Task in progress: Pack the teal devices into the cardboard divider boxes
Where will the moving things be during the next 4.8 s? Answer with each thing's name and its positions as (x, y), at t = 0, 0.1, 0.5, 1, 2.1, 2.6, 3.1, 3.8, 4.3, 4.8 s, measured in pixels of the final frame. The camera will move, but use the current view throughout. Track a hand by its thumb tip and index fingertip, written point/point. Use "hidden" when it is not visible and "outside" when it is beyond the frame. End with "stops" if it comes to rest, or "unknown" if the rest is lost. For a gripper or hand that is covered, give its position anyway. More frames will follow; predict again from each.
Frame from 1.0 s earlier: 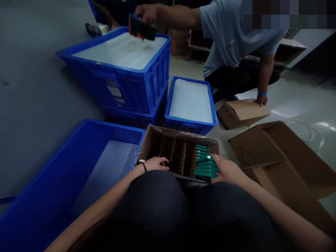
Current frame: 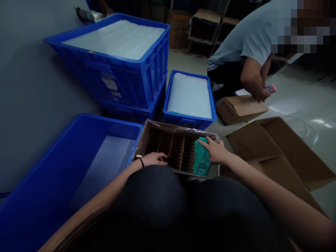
right hand: (211, 157)/(197, 140) (210, 162)/(196, 148) (202, 167)/(200, 161) (206, 168)/(201, 164) (212, 164)/(203, 161) (211, 169)/(206, 166) (202, 170)/(200, 168) (208, 181)/(198, 176) (208, 175)/(199, 166) (200, 161)/(198, 142)

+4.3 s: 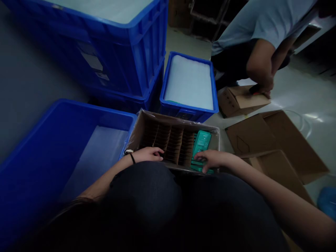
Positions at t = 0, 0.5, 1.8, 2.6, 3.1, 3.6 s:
stack of teal devices: (201, 148) (198, 152) (199, 155) (200, 146) (197, 150) (196, 151)
right hand: (206, 170)/(196, 160) (197, 154)/(196, 135) (207, 153)/(195, 143) (212, 147)/(211, 150) (205, 152)/(205, 153) (208, 163)/(207, 162)

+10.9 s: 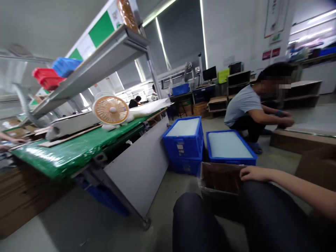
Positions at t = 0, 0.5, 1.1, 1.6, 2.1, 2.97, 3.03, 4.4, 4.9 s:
cardboard divider box: (223, 183) (241, 186) (250, 186) (231, 175) (231, 175) (235, 173) (237, 176) (237, 151) (293, 153)
right hand: (245, 178)/(242, 180) (277, 186)/(274, 180) (258, 163)/(260, 159) (196, 139)/(194, 133) (186, 136)/(191, 136) (220, 164)/(216, 163) (232, 166)/(229, 165) (325, 152)/(326, 153) unknown

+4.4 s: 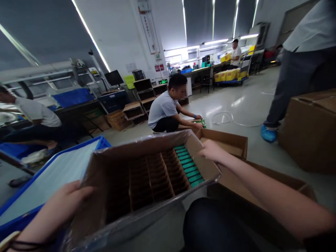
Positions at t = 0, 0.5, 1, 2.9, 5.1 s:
cardboard divider box: (150, 183) (180, 164) (214, 143) stops
blue bin with white foam sheet: (147, 167) (147, 167) (147, 167) (145, 172) (154, 188)
left hand: (95, 193)/(94, 198) (157, 154)/(160, 153) (144, 194)/(145, 192) (141, 195)/(140, 193) unknown

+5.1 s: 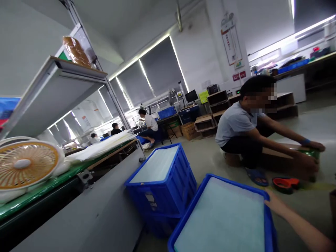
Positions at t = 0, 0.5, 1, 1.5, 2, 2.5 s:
blue bin with white foam sheet: (226, 220) (224, 224) (225, 240) outside outside outside
right hand: (264, 200)/(261, 191) (269, 207)/(266, 203) unknown

